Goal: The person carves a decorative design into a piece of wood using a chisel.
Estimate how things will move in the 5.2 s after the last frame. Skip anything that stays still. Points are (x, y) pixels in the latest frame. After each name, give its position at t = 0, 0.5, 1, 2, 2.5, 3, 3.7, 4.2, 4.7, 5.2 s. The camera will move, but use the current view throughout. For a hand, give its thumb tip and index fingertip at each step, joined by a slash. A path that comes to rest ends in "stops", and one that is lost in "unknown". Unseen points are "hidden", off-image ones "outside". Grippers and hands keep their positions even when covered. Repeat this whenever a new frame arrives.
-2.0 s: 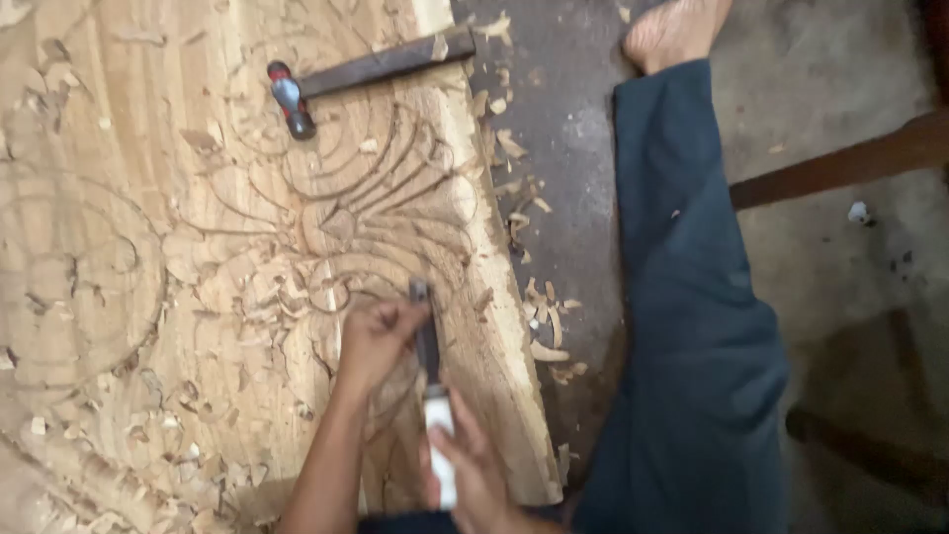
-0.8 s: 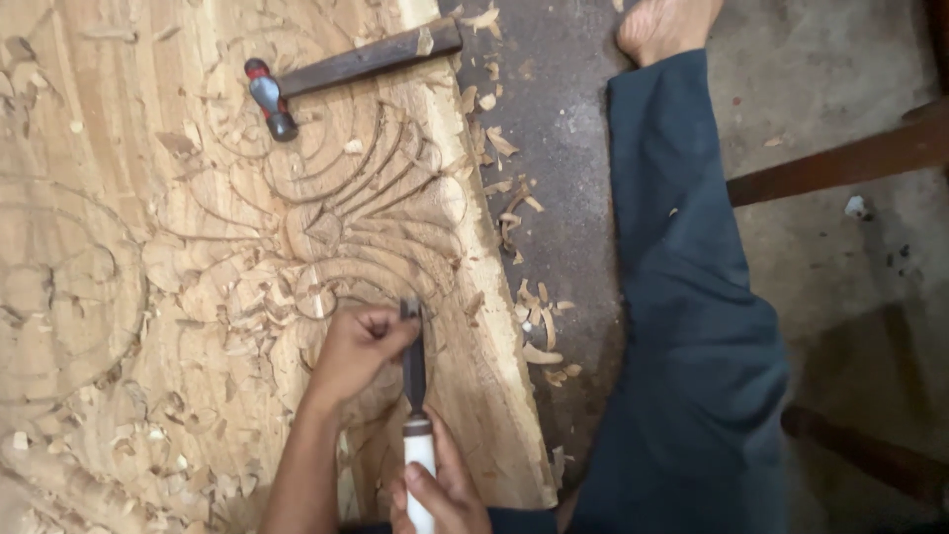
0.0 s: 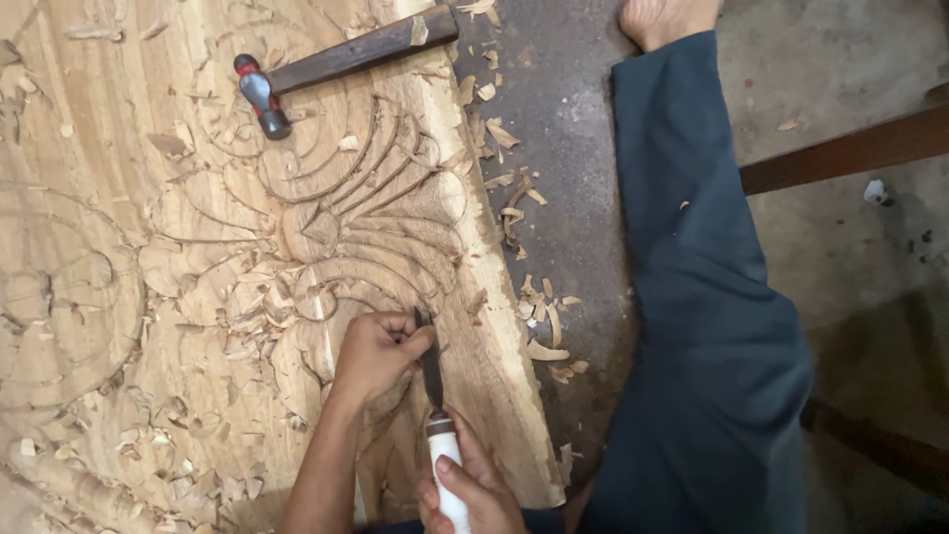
white-handled chisel: (437, 412) (419, 388) (449, 421) (441, 381) (499, 352) (447, 413) (460, 395) (418, 398) (441, 420) (443, 402)
left hand: (430, 332)/(420, 352) (401, 312)/(405, 324) (439, 343)/(428, 358) (406, 303)/(408, 318) (381, 294)/(375, 279) (429, 339)/(422, 355) (430, 328)/(424, 345) (382, 320)/(387, 326) (434, 345)/(428, 355) (428, 332)/(417, 349)
right hand: (441, 466)/(441, 410) (425, 434)/(429, 375) (461, 472)/(454, 416) (454, 413)/(443, 365) (506, 394)/(510, 343) (458, 454)/(452, 405) (476, 425)/(464, 384) (428, 442)/(422, 384) (444, 462)/(449, 409) (447, 445)/(448, 390)

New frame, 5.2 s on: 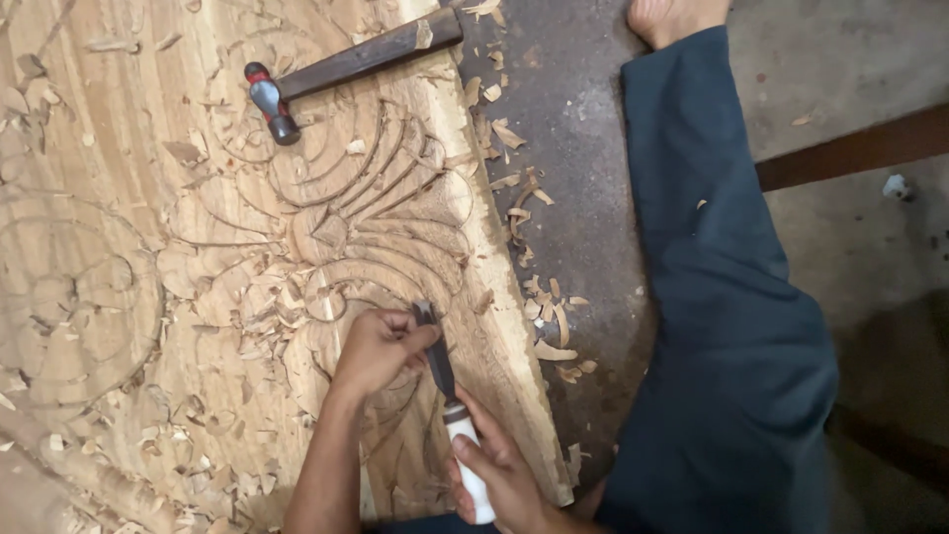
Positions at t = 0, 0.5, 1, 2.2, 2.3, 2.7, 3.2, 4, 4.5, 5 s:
white-handled chisel: (452, 403) (457, 400) (452, 423) (436, 426) (440, 429) (435, 412) (438, 405) (446, 405) (440, 386) (444, 406)
left hand: (437, 334)/(426, 351) (436, 330)/(429, 347) (438, 353)/(429, 361) (415, 343)/(409, 357) (434, 355)/(417, 370) (426, 342)/(418, 356) (421, 330)/(420, 342) (420, 332)/(420, 348) (404, 318)/(410, 326) (426, 342)/(423, 355)
right hand: (456, 446)/(457, 392) (462, 440)/(460, 388) (447, 466)/(455, 408) (428, 470)/(437, 412) (434, 475)/(448, 419) (429, 458)/(445, 403) (433, 449)/(447, 391) (444, 454)/(450, 395) (442, 427)/(445, 369) (447, 466)/(450, 407)

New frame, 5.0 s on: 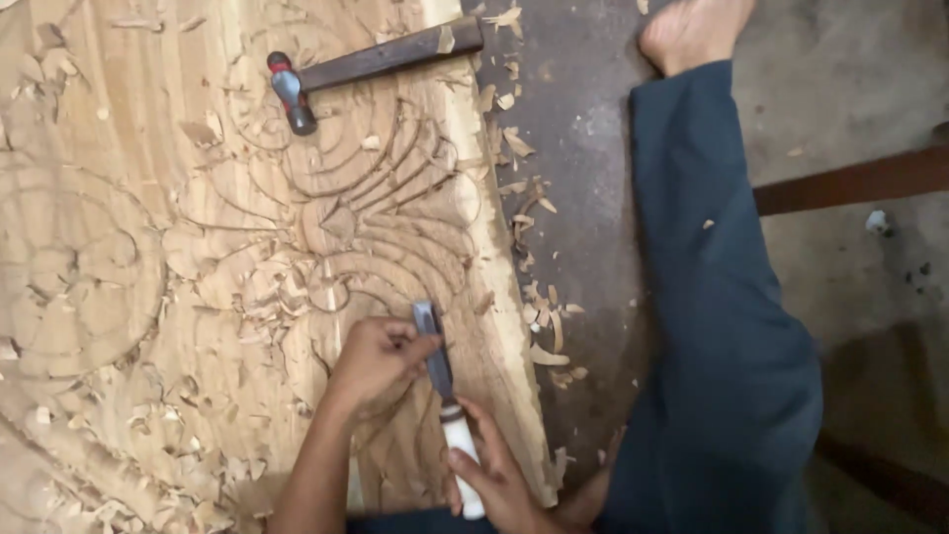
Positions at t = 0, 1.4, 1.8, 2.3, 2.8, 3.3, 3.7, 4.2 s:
white-handled chisel: (449, 405) (460, 407) (466, 410) (432, 368) (473, 396) (470, 383) (472, 386) (479, 378)
left hand: (437, 343)/(433, 355) (438, 349)/(439, 360) (450, 349)/(439, 364) (391, 310)/(392, 322) (452, 338)/(443, 355) (443, 327)/(439, 344) (443, 332)/(439, 346) (449, 321)/(441, 342)
right hand: (450, 463)/(454, 408) (469, 456)/(467, 411) (484, 455)/(481, 411) (458, 403)/(452, 358) (498, 441)/(486, 403) (494, 420)/(481, 384) (496, 426)/(479, 387) (508, 410)/(492, 378)

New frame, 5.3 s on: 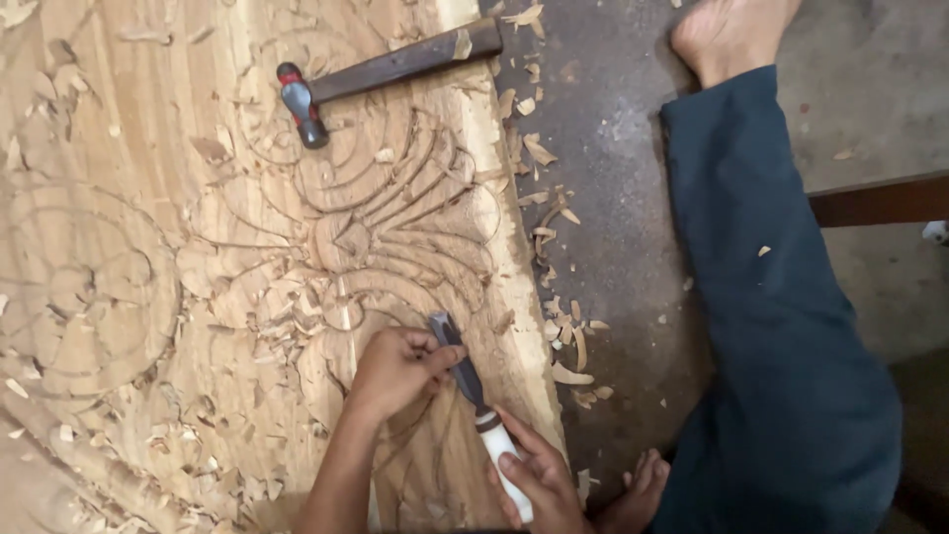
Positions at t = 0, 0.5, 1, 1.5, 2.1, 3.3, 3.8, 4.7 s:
white-handled chisel: (483, 411) (472, 397) (483, 399) (452, 385) (495, 395) (480, 415) (493, 400) (491, 391)
left hand: (460, 351)/(448, 369) (440, 335)/(442, 345) (450, 340)/(442, 360) (407, 332)/(412, 339) (459, 339)/(452, 359) (453, 355)/(446, 372) (460, 346)/(453, 362) (455, 338)/(449, 358)
right hand: (502, 459)/(497, 410) (493, 437)/(484, 390) (508, 438)/(495, 395) (478, 430)/(463, 382) (528, 431)/(510, 397) (506, 463)/(500, 418) (521, 444)/(507, 403) (518, 430)/(504, 390)

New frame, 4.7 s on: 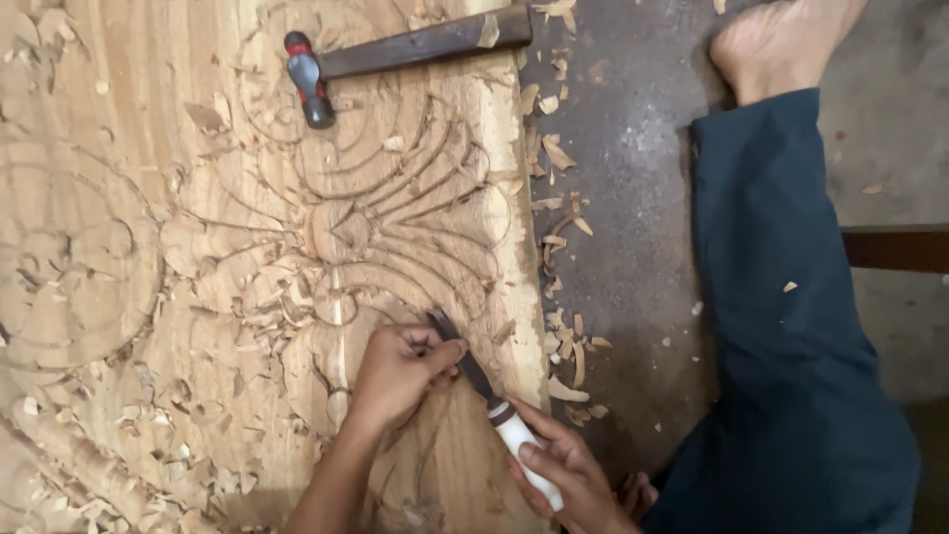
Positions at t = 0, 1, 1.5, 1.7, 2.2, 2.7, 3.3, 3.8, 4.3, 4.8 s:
white-handled chisel: (495, 403) (494, 388) (416, 381) (470, 405) (478, 403) (473, 389) (464, 408) (467, 405) (461, 382) (354, 362)
left hand: (462, 345)/(454, 365) (453, 332)/(452, 349) (355, 319)/(359, 332) (440, 335)/(445, 345) (447, 330)/(445, 350) (436, 318)/(434, 334) (438, 334)/(430, 351) (430, 332)/(426, 355) (417, 307)/(423, 319) (273, 315)/(290, 319)
right hand: (521, 447)/(507, 401) (522, 429)/(503, 384) (455, 426)/(445, 363) (478, 462)/(474, 405) (493, 454)/(491, 401) (493, 441)/(487, 388) (473, 463)/(483, 407) (480, 459)/(485, 404) (479, 441)/(479, 388) (402, 418)/(388, 377)

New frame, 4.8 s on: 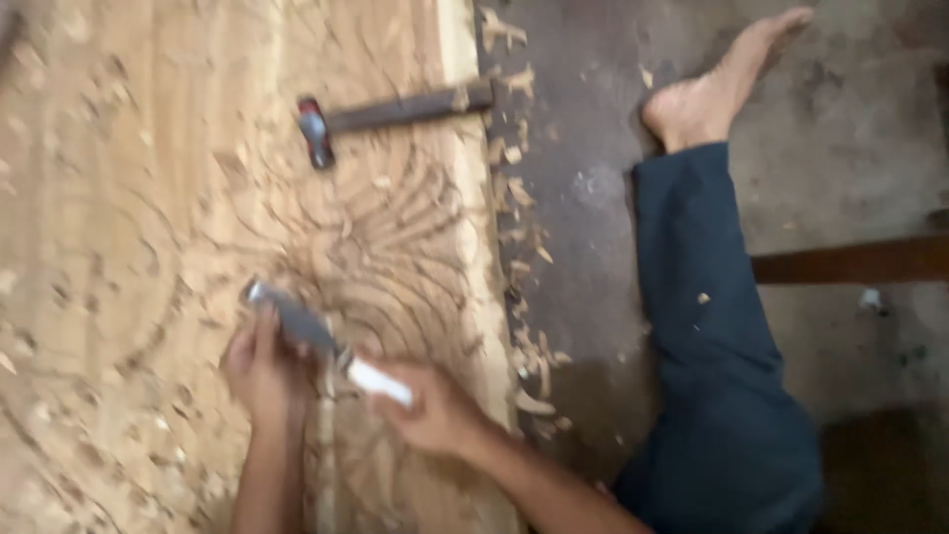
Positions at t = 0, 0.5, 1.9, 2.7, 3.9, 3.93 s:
white-handled chisel: (337, 353) (440, 390) (439, 378) (390, 343) (449, 369) (450, 370)
left hand: (269, 310)/(283, 315) (407, 330)/(407, 347) (405, 318)/(406, 335) (340, 292)/(347, 309) (407, 322)/(408, 339) (407, 322)/(408, 339)
right hand: (377, 402)/(366, 367) (462, 441)/(460, 397) (467, 435)/(463, 393) (425, 385)/(418, 345) (479, 409)/(467, 375) (479, 408)/(467, 374)

